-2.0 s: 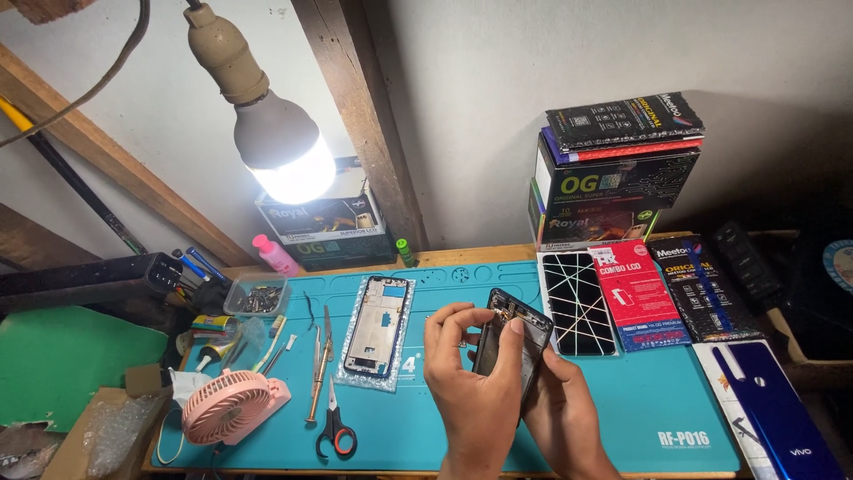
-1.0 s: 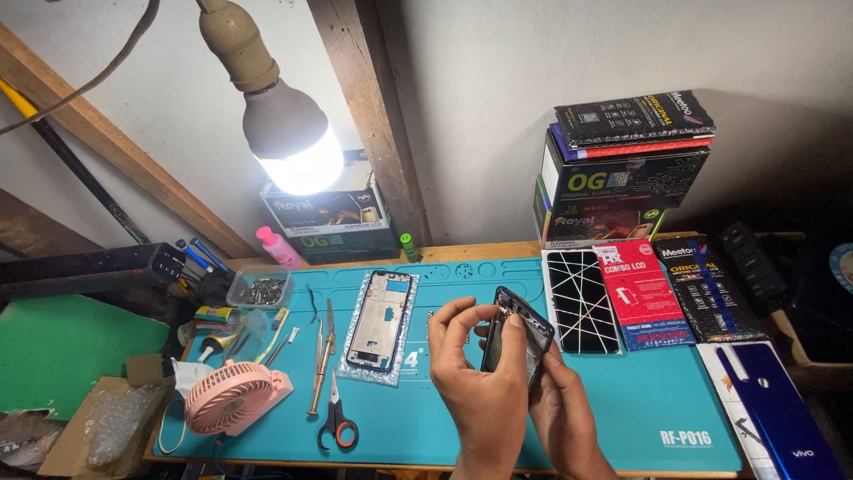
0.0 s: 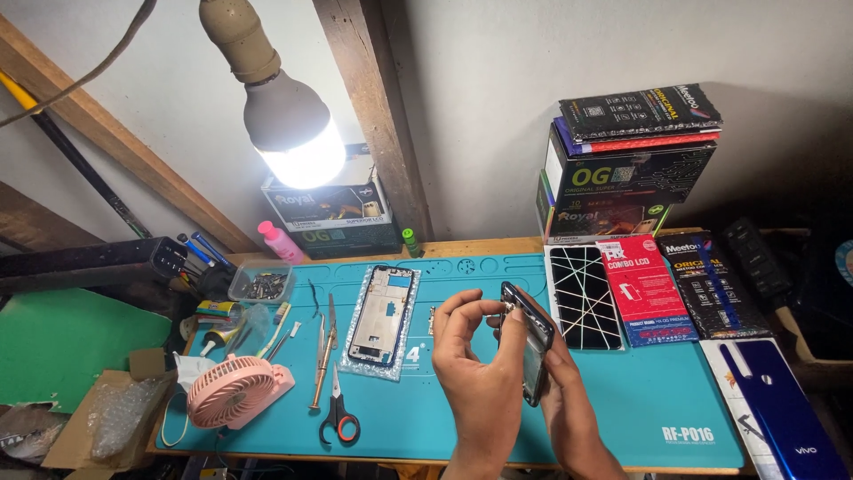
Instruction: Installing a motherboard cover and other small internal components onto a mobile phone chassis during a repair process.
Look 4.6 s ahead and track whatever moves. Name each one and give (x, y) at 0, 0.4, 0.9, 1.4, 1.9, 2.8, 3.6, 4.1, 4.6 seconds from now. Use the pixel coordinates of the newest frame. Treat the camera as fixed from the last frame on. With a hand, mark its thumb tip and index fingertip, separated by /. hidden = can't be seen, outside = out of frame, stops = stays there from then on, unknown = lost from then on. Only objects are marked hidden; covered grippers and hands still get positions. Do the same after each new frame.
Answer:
opened black phone chassis: (532, 344) (539, 361) (543, 372) (551, 374) (554, 373) (550, 377) stops
left hand: (513, 314)/(508, 310) (503, 318)/(506, 305) (513, 317)/(508, 305) (523, 333)/(523, 330) (531, 328)/(529, 314) (526, 331)/(521, 318) (523, 330)/(516, 327) (518, 320)/(519, 330) (516, 322)/(515, 335)
right hand: (549, 351)/(522, 307) (584, 328)/(542, 310) (577, 322)/(532, 291) (557, 322)/(529, 296) (563, 322)/(526, 304) (573, 317)/(533, 328) (553, 326)/(539, 332) (556, 330)/(522, 304) (557, 327)/(522, 302)

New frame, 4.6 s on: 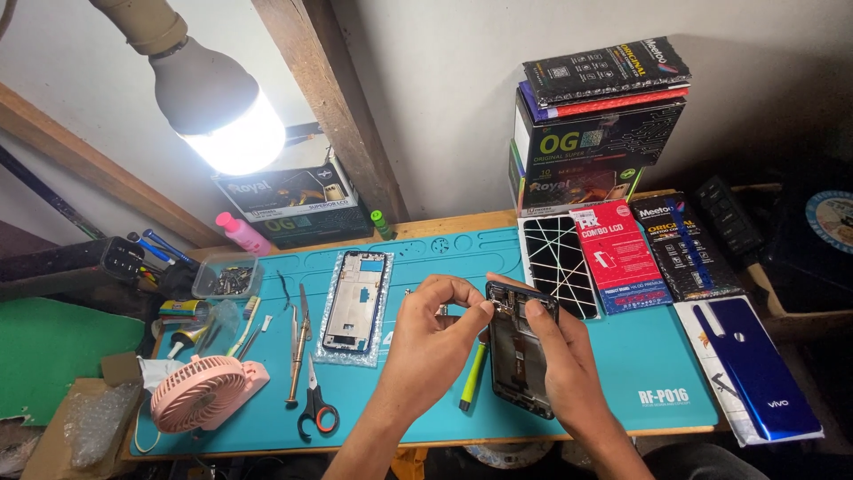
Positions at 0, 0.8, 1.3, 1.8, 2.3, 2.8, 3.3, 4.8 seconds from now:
opened black phone chassis: (521, 351) (523, 354) (527, 352) (527, 356) (530, 361) (532, 351) (539, 339) (552, 349)
left hand: (487, 301)/(488, 314) (492, 318)/(490, 316) (488, 318)/(485, 318) (491, 315)/(489, 318) (496, 315)/(497, 308) (496, 321)/(495, 314) (496, 311)/(495, 310) unknown
right hand: (529, 304)/(494, 280) (516, 309)/(492, 284) (520, 310)/(493, 286) (525, 303)/(497, 287) (527, 297)/(522, 301) (523, 326)/(497, 292) (526, 326)/(504, 286) (568, 291)/(516, 275)

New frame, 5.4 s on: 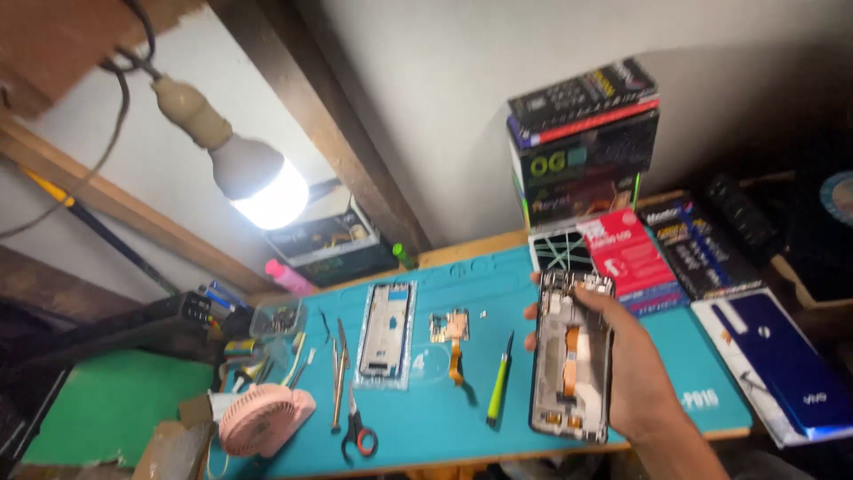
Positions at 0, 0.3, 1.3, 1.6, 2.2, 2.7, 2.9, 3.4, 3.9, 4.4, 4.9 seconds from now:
opened black phone chassis: (572, 356) (580, 357) (557, 341) (559, 341) (570, 347) (578, 364) (581, 370) stops
right hand: (579, 294)/(536, 287) (582, 310)/(546, 290) (545, 341)/(529, 292) (547, 339)/(527, 293) (558, 330)/(533, 294) (583, 323)/(560, 310) (578, 315)/(535, 301) (580, 310)/(536, 335) (576, 328)/(562, 320) (578, 337)/(559, 315) (582, 339)/(549, 312)

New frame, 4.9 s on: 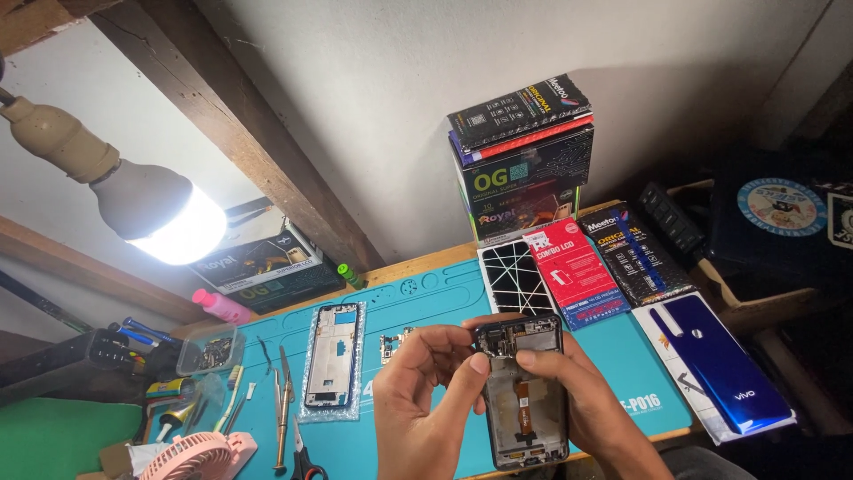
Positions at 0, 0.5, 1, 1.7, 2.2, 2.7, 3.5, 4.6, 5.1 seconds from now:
opened black phone chassis: (524, 391) (525, 394) (524, 393) (528, 397) (521, 395) (517, 394) (517, 406) (538, 422) (537, 421)
left hand: (481, 353)/(474, 346) (483, 350)/(476, 350) (490, 357)/(476, 350) (485, 358)/(482, 354) (476, 354)/(474, 349) (477, 352)/(465, 347) (476, 363)/(473, 351) (468, 380)/(482, 364) (476, 375)/(478, 363)
right hand: (522, 352)/(490, 324) (522, 354)/(485, 327) (521, 351)/(480, 326) (527, 346)/(475, 335) (512, 335)/(472, 332) (507, 337)/(484, 330) (492, 348)/(485, 346) (485, 357)/(477, 359) (484, 356)/(480, 360)

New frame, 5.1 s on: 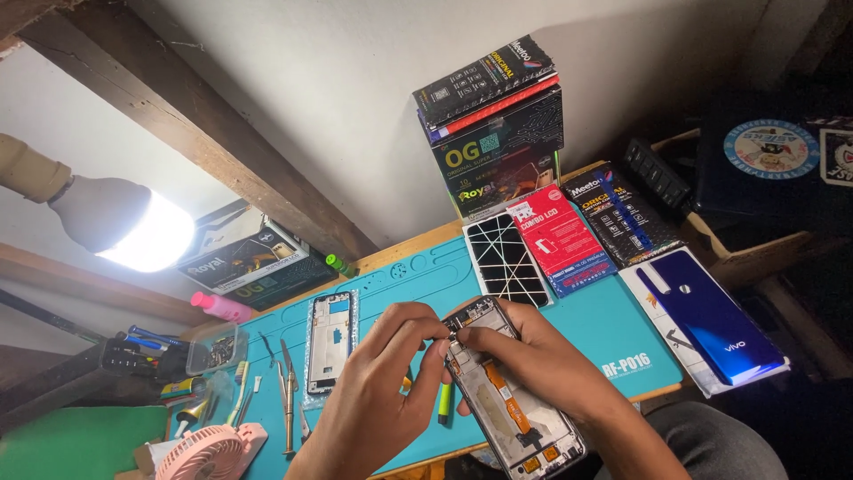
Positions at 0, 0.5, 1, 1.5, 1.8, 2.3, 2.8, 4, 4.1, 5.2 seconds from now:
opened black phone chassis: (510, 388) (504, 390) (502, 386) (502, 385) (495, 378) (482, 358) (470, 348) (484, 360) stops
left hand: (447, 349)/(450, 338) (448, 355)/(448, 336) (438, 332)/(441, 336) (439, 335)/(444, 337) (445, 346)/(440, 336) (454, 338)/(431, 328) (446, 345)/(429, 330) (455, 362)/(450, 363) (456, 366)/(452, 365) (446, 346)/(438, 334)
right hand: (457, 330)/(456, 334) (455, 328)/(451, 333) (457, 326)/(448, 327) (470, 310)/(475, 306) (490, 292)/(449, 312) (481, 312)/(434, 312) (485, 343)/(433, 313) (526, 348)/(451, 333) (527, 349)/(449, 333) (517, 291)/(449, 314)

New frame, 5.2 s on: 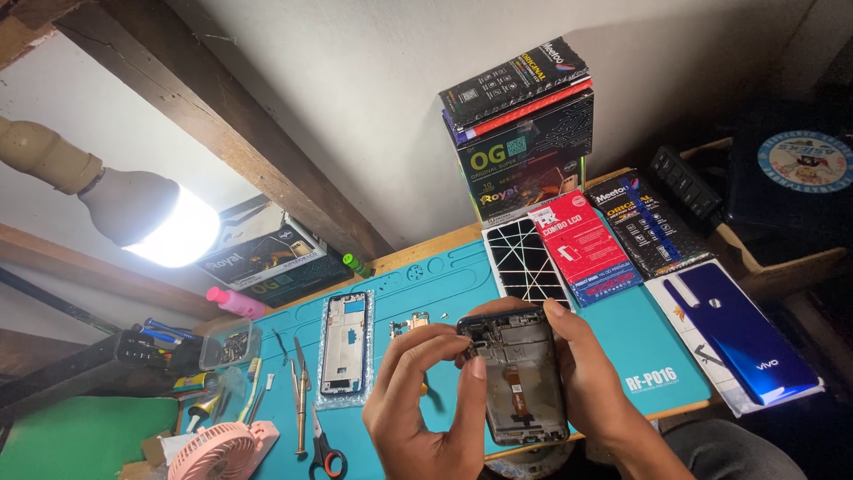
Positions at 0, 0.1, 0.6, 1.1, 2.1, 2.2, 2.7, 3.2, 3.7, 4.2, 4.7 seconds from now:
opened black phone chassis: (517, 375) (516, 376) (506, 381) (503, 382) (502, 381) (501, 381) (504, 384) (506, 385) stops
left hand: (478, 356)/(470, 343) (471, 352)/(464, 340) (455, 342)/(461, 328) (458, 344)/(460, 328) (449, 334)/(458, 324) (449, 334)/(458, 324) (451, 339)/(459, 326) (455, 342)/(462, 331) (454, 345)/(468, 339) (453, 345)/(470, 338) (444, 343)/(462, 338)
right hand: (548, 301)/(475, 321) (543, 297)/(473, 317) (516, 299)/(459, 315) (520, 298)/(461, 316) (512, 294)/(455, 317) (512, 294)/(456, 316) (516, 297)/(460, 316) (517, 295)/(458, 318) (511, 297)/(456, 327) stops

